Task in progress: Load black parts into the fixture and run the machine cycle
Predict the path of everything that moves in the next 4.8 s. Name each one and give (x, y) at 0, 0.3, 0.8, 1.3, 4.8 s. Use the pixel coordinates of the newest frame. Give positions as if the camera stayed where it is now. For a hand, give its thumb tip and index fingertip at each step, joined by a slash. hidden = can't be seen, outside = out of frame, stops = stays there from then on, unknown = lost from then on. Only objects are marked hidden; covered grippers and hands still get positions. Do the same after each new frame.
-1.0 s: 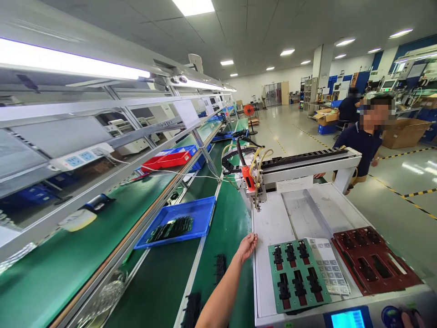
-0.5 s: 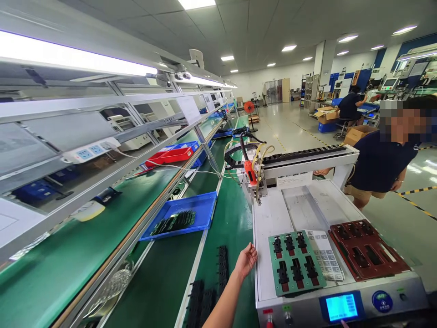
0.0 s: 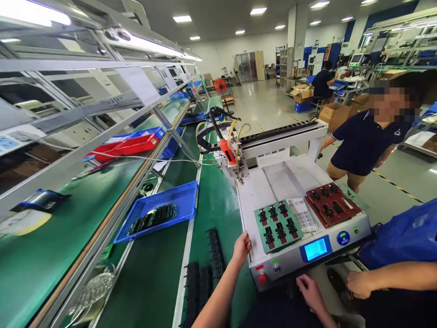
green fixture cover plate with cutouts: (278, 225) (278, 225) (278, 225) (278, 225) (297, 207)
left hand: (247, 229)/(247, 237) (259, 222)/(257, 219) (258, 214)/(255, 219) (249, 219)/(247, 225) (266, 217)/(262, 214)
right hand: (296, 279)/(297, 285) (279, 277)/(275, 267) (296, 217)/(295, 222) (282, 212)/(283, 209) (241, 133)/(239, 130)

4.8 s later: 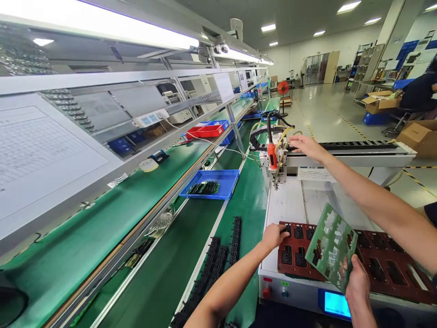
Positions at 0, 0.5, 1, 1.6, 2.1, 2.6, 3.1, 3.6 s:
green fixture cover plate with cutouts: (332, 247) (296, 250) (298, 250) (297, 250) (297, 249) (298, 246) (303, 242) (303, 242)
left hand: (290, 236)/(287, 229) (275, 227)/(277, 227) (285, 238)/(283, 226) (294, 245)/(287, 227) unknown
right hand: (291, 143)/(290, 139) (286, 132)/(285, 142) (284, 204)/(286, 209) (296, 225)/(303, 222) (299, 228)/(306, 221) (298, 219)/(304, 212) outside (284, 301)/(287, 289)

